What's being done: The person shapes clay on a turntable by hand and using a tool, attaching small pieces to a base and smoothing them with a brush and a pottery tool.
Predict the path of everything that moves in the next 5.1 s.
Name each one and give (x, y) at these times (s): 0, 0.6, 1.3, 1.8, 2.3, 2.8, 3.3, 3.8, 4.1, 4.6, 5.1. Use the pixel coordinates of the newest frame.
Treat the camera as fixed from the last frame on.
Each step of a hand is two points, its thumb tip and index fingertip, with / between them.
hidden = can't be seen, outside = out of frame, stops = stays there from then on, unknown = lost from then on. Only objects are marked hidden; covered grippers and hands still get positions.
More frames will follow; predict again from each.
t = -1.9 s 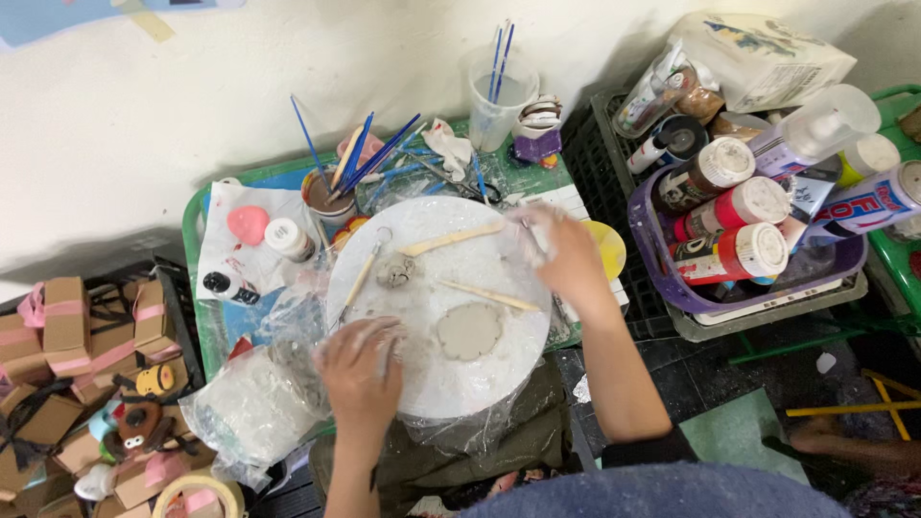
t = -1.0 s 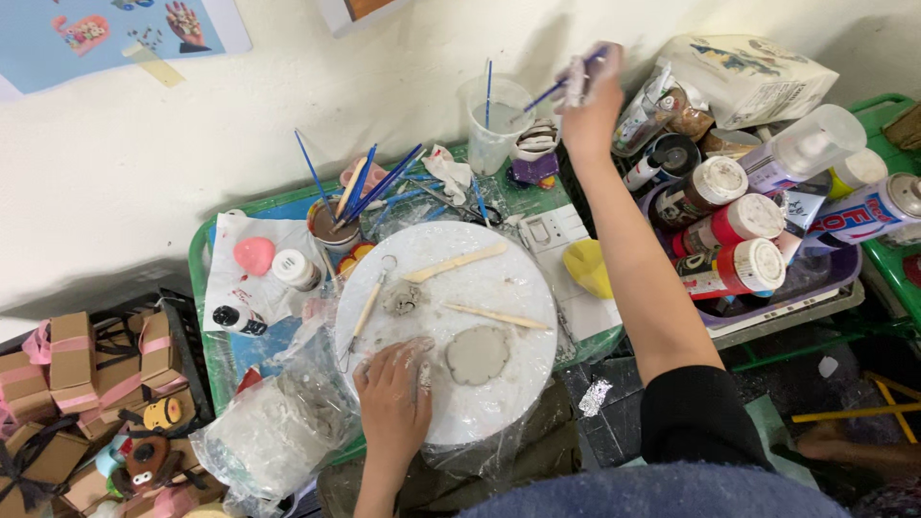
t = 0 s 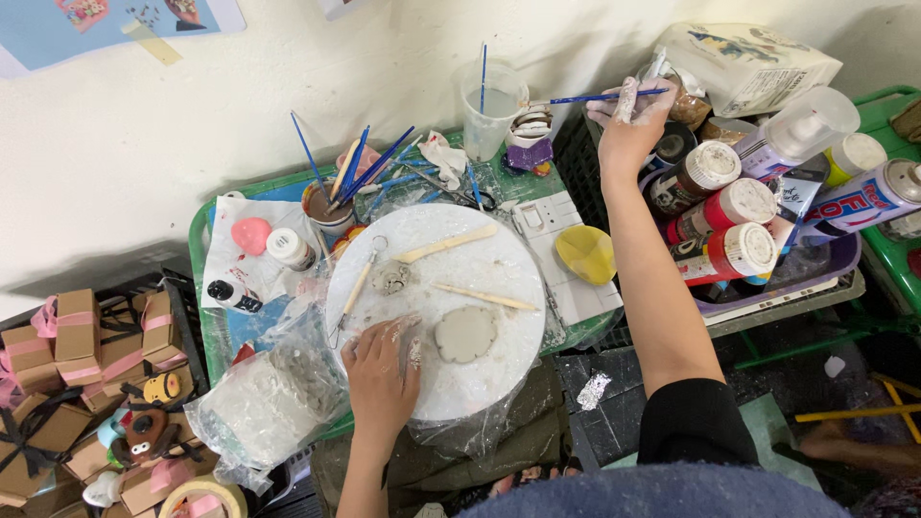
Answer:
blue paintbrush: (593, 98) (589, 125) (550, 332) (566, 335) (571, 333) (570, 310) (554, 307) (541, 309) (563, 309) stops
right hand: (630, 78)/(639, 85) (622, 125)/(632, 121) (554, 330)/(570, 318) (566, 337)/(583, 330) (572, 333)/(587, 324) (567, 309)/(582, 303) (554, 307)/(569, 299) (543, 304)/(565, 297) (563, 301)/(582, 299) (557, 299)/(577, 296) (557, 307)/(577, 305)

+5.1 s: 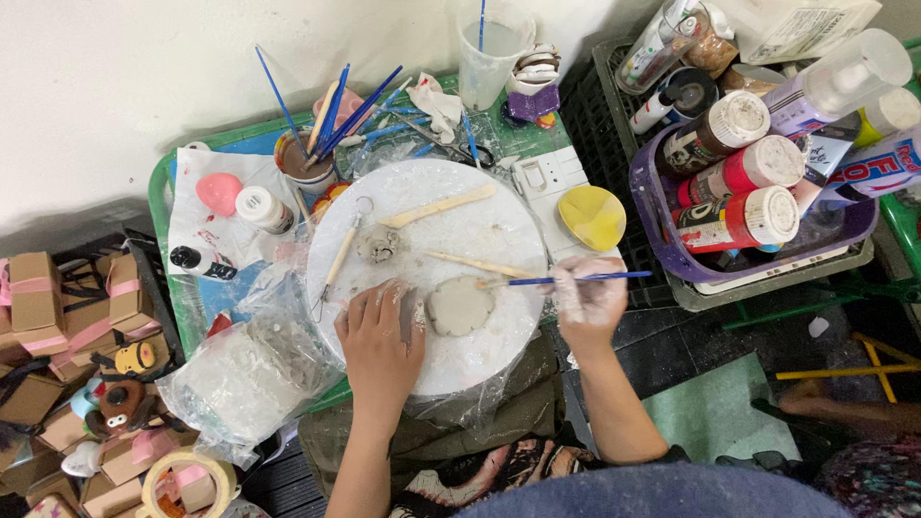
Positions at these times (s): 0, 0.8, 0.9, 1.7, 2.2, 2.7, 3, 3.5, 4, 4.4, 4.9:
blue paintbrush: (564, 279) (575, 328) (559, 323) (515, 347) (532, 331) (543, 310) (536, 310) (530, 299) (530, 310) (537, 307) (543, 303)
left hand: (417, 324)/(399, 285) (417, 321)/(400, 285) (418, 319)/(401, 285) (410, 322)/(400, 284) (405, 329)/(411, 312) (407, 334)/(426, 317) (419, 351)/(424, 336) (415, 348)/(411, 308) (406, 360)/(422, 324) (416, 341)/(420, 302) (409, 353)/(405, 322)
right hand: (559, 273)/(581, 271) (557, 330)/(580, 330) (543, 323)/(569, 325) (509, 341)/(527, 345) (518, 322)/(532, 323) (548, 304)/(559, 304) (550, 305)/(558, 302) (556, 289)/(557, 291) (549, 300)/(549, 302) (565, 306)/(559, 303) (571, 304)/(568, 298)

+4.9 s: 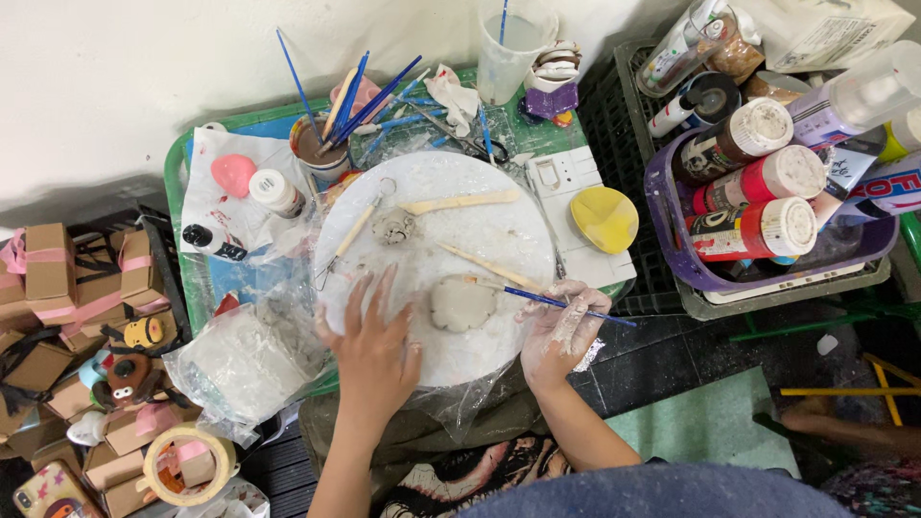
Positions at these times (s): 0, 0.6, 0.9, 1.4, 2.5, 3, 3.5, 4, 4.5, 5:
blue paintbrush: (553, 302) (547, 301) (547, 300) (545, 299) (587, 247) (603, 268) (600, 275) (554, 306) (537, 276) (474, 249)
left hand: (417, 345)/(415, 313) (453, 335)/(450, 293) (457, 336)/(449, 288) (462, 327)/(450, 275) (419, 333)/(414, 288) (481, 326)/(477, 282) (486, 355)/(479, 316) (434, 342)/(421, 306) (442, 345)/(422, 307) (458, 347)/(427, 294)
right hand: (581, 304)/(578, 298) (579, 302)/(575, 298) (579, 302)/(576, 298) (578, 303)/(575, 298) (602, 233)/(607, 231) (627, 257)/(627, 255) (625, 263)/(626, 260) (572, 298)/(573, 290) (546, 263)/(543, 251) (466, 235)/(454, 227)

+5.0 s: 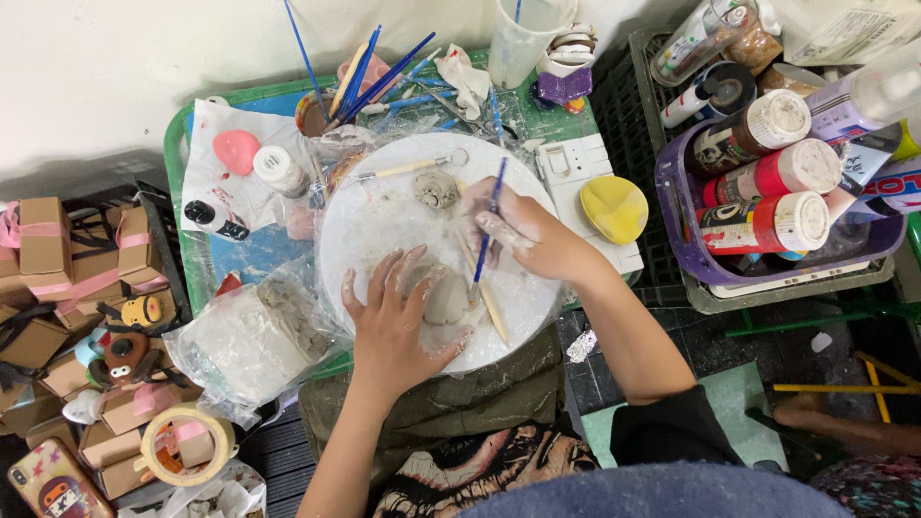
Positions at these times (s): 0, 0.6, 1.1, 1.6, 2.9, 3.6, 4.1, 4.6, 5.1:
blue paintbrush: (486, 233) (441, 222) (445, 242) (451, 256) (563, 355) (618, 344) (561, 339) (564, 349) (550, 350)
pointed wooden clay tool: (484, 289) (484, 289) (484, 289) (484, 289) (484, 289) (487, 285) (507, 224) (485, 203) (485, 203)
left hand: (465, 334)/(435, 279) (465, 336)/(418, 274) (466, 336)/(423, 274) (467, 335)/(421, 278) (471, 363)/(415, 289) (443, 262)/(461, 245) (453, 234)/(461, 202) (393, 315)/(395, 271) (409, 322)/(403, 288)
right hand: (478, 219)/(466, 210) (428, 210)/(415, 206) (425, 239)/(418, 223) (435, 259)/(428, 249) (563, 366)/(567, 354) (634, 352)/(636, 339) (569, 344)/(566, 334) (569, 358)/(569, 343) (551, 345)/(560, 335)

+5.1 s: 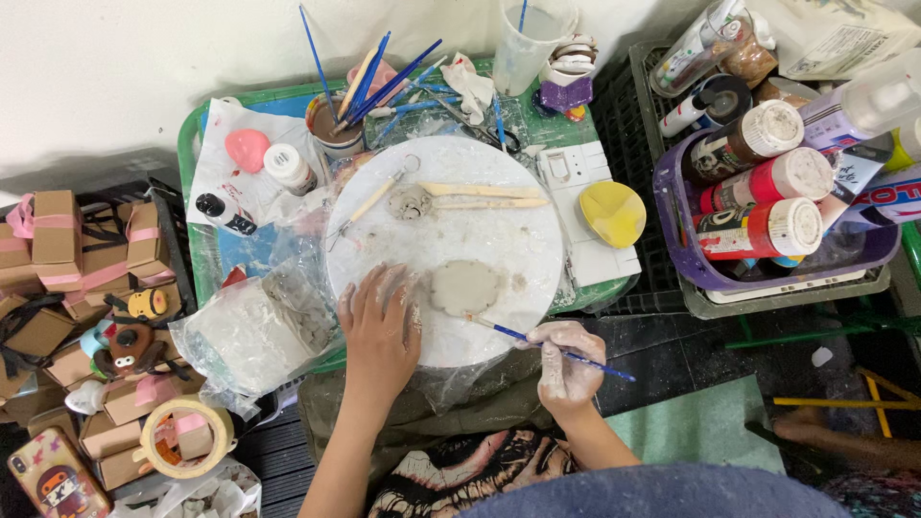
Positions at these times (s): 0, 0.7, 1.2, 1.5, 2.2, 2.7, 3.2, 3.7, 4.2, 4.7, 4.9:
blue paintbrush: (547, 347) (521, 360) (532, 362) (552, 344) (521, 338) (491, 344) (507, 331) (534, 258) (571, 261) (540, 272) (600, 271)
left hand: (410, 319)/(405, 284) (414, 320)/(407, 286) (416, 322)/(407, 283) (416, 322)/(410, 285) (417, 323)/(408, 288) (418, 322)/(409, 283) (416, 321)/(410, 283) (418, 323)/(408, 280) (423, 327)/(414, 289) stops
right hand: (548, 342)/(557, 332) (517, 358)/(524, 356) (527, 362)/(533, 356) (546, 341)/(559, 334) (514, 332)/(515, 326) (482, 349)/(483, 345) (498, 325)/(496, 318) (534, 251)/(533, 237) (572, 252)/(577, 240) (546, 266)/(548, 255) (614, 259)/(615, 252)

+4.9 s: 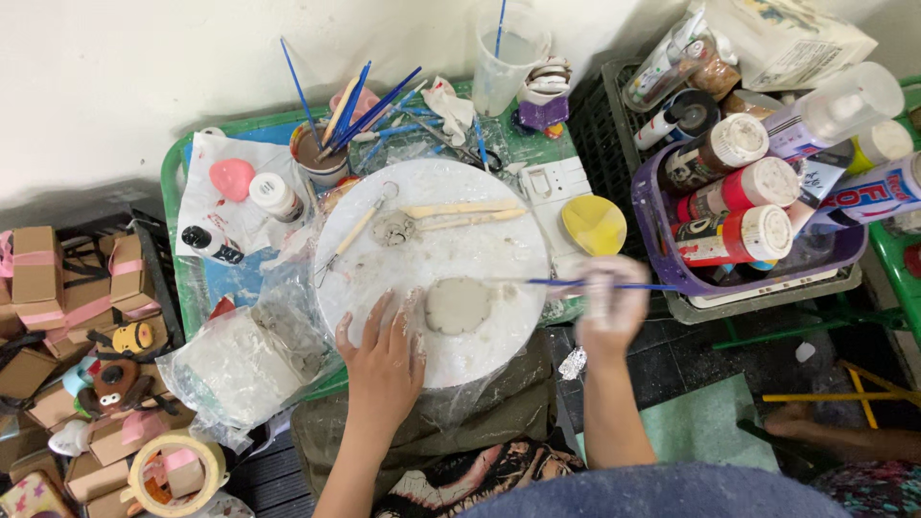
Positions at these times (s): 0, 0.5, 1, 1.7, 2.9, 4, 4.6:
blue paintbrush: (581, 283) (598, 300) (583, 318) (555, 281) (495, 268) stops
white round turntable: (430, 272) (421, 290) (421, 307) (425, 287) stops
small lump of fresh grey clay: hidden hidden hidden hidden (329, 207) (455, 363) (452, 355)
left hand: (418, 349)/(404, 312) (451, 368)/(434, 321) (452, 386)/(441, 344) (296, 395)/(288, 377) (329, 209)/(337, 201) (411, 368)/(424, 319) (449, 384)/(444, 341)
right hand: (595, 271)/(596, 264) (628, 290)/(622, 279) (606, 303)/(596, 295) (588, 282)/(565, 271) (552, 259)/(548, 247) (492, 372)/(468, 350) (474, 320)/(436, 314)

